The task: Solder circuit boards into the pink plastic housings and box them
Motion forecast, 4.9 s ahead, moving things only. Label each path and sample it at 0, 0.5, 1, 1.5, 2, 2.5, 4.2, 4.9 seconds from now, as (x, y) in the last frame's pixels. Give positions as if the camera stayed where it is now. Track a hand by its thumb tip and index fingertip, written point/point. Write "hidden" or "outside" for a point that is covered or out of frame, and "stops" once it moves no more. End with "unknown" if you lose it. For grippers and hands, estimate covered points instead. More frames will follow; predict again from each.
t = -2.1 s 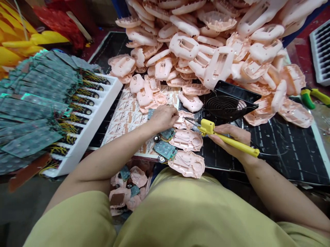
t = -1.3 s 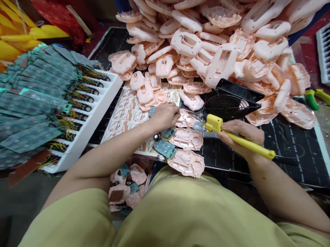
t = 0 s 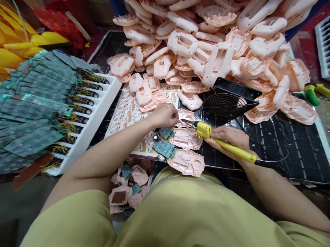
yellow soldering iron: (219, 141) (229, 142) (223, 152) (207, 152) (206, 148) (206, 144) (214, 146) (219, 145)
pink plastic housing: (187, 162) (187, 162) (187, 162) (187, 158) (188, 152) (189, 150) hidden hidden
pink plastic housing: (184, 118) (184, 118) (181, 118) (175, 115) (182, 125) (178, 124) hidden hidden
green circuit board with speaker: (164, 149) (164, 149) (164, 149) (164, 149) (164, 149) (174, 153) hidden hidden
left hand: (177, 121)/(176, 121) (176, 121)/(176, 121) (172, 119)/(175, 110) (169, 122)/(165, 108) (176, 148)/(175, 113) (176, 163)/(181, 136) (129, 165)/(127, 162) (150, 123)/(152, 116)
right hand: (206, 141)/(209, 139) (215, 141)/(220, 133) (210, 162)/(209, 156) (198, 163)/(195, 157) (201, 152)/(195, 147) (200, 150)/(195, 143) (203, 151)/(201, 148) (206, 145)/(202, 144)

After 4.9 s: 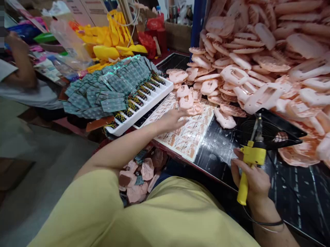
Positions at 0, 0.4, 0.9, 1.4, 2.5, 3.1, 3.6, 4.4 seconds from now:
yellow soldering iron: (250, 165) (246, 162) (240, 161) (234, 157) (240, 149) (236, 129) (245, 161) (243, 164)
pink plastic housing: (193, 109) (193, 116) (198, 158) (198, 158) (219, 140) (209, 121) (209, 120) (196, 106)
pink plastic housing: hidden hidden (227, 147) (225, 145) (230, 147) (226, 146) (227, 158) (221, 159)
pink plastic housing: hidden hidden (194, 133) (202, 134) (174, 134) (187, 151) (190, 150) (201, 135)
pink plastic housing: hidden hidden (205, 119) (200, 117) (192, 129) (190, 128) (199, 134) (196, 119)
left hand: (189, 122)/(190, 118) (196, 111)/(192, 103) (198, 124)/(201, 117) (199, 139)/(199, 132) (187, 126)/(192, 122) (199, 148)/(203, 138) (202, 134)/(207, 127) (200, 137)/(204, 127)
right hand: (234, 161)/(232, 158) (231, 162)/(229, 158) (219, 169)/(226, 159) (220, 161)/(223, 154) (220, 157)/(225, 149) (223, 137)/(221, 131) (238, 166)/(231, 160) (229, 171)/(231, 163)

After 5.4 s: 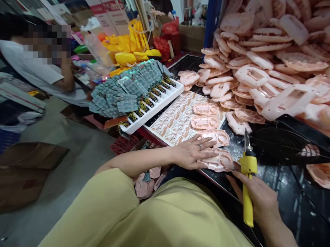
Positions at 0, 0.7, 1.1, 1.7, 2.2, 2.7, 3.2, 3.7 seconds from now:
yellow soldering iron: (248, 178) (252, 176) (243, 175) (243, 173) (250, 180) outside (276, 229) (297, 239)
green and brown circuit board with speaker: hidden (132, 86) (142, 96) hidden hidden hidden (189, 135) (190, 135)
left hand: (206, 163)/(214, 151) (145, 94)/(144, 95) (154, 80)/(149, 85) (216, 151)/(215, 152) (214, 155)/(213, 157) stops
right hand: (234, 178)/(235, 172) (238, 175)/(236, 167) (227, 177)/(227, 169) (226, 176)/(228, 167) (232, 179)/(233, 174) (293, 243)/(305, 211) (255, 215)/(265, 218) (264, 217)/(272, 220)

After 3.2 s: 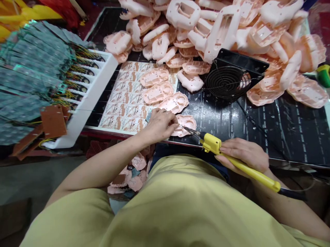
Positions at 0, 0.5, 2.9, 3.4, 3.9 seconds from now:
yellow soldering iron: (229, 156) (242, 155) hidden (187, 101) (206, 115)
pink plastic housing: (174, 104) (174, 104) (174, 104) (171, 104) (184, 111)
green and brown circuit board with speaker: (149, 117) (150, 115) (162, 124) stops
green and brown circuit board with speaker: (54, 121) (54, 121) hidden hidden (115, 109)
left hand: (176, 125)/(176, 126) (176, 125)/(175, 127) (96, 115)/(92, 109) unknown

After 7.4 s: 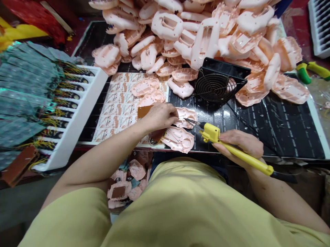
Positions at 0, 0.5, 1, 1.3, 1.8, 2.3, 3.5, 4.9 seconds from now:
yellow soldering iron: (227, 145) (225, 146) (231, 142) (208, 129) (211, 127) (200, 110) (169, 97) (172, 92)
pink plastic housing: (178, 139) (178, 139) (178, 139) (178, 139) (179, 143) (172, 148) stops
pink plastic housing: (185, 117) (184, 118) (182, 118) (181, 118) (181, 119) (175, 122) (180, 127) (180, 127)
green and brown circuit board with speaker: (146, 111) (146, 112) (147, 112) (148, 112) (147, 112) (152, 112) (135, 108) (125, 120)
left hand: (176, 118)/(176, 120) (178, 119)/(176, 119) (172, 114)/(174, 107) (147, 118)/(143, 107) (174, 153)/(188, 128) (152, 111)/(153, 106) (135, 106)/(134, 100) (145, 100)/(145, 102)
right hand: (213, 146)/(218, 143) (214, 146)/(219, 144) (214, 147)/(224, 125) (193, 152)/(195, 136) (193, 142)/(196, 133) (191, 125)/(185, 119) (146, 117)/(156, 105) (166, 105)/(164, 98)

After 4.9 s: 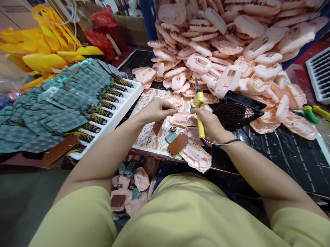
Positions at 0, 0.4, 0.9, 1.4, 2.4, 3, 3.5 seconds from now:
yellow soldering iron: (199, 110) (196, 114) (251, 143) (224, 147) (229, 140) (227, 138) (240, 146)
pink plastic housing: (184, 120) (188, 120) (196, 120) (198, 120) stops
left hand: (178, 113)/(176, 114) (180, 118)/(181, 118) (188, 121)/(187, 121) stops
right hand: (192, 120)/(190, 114) (193, 123)/(190, 120) (233, 144)/(253, 121) (212, 145)/(217, 143) (219, 139)/(223, 136) (219, 139)/(223, 137) (224, 146)/(240, 129)

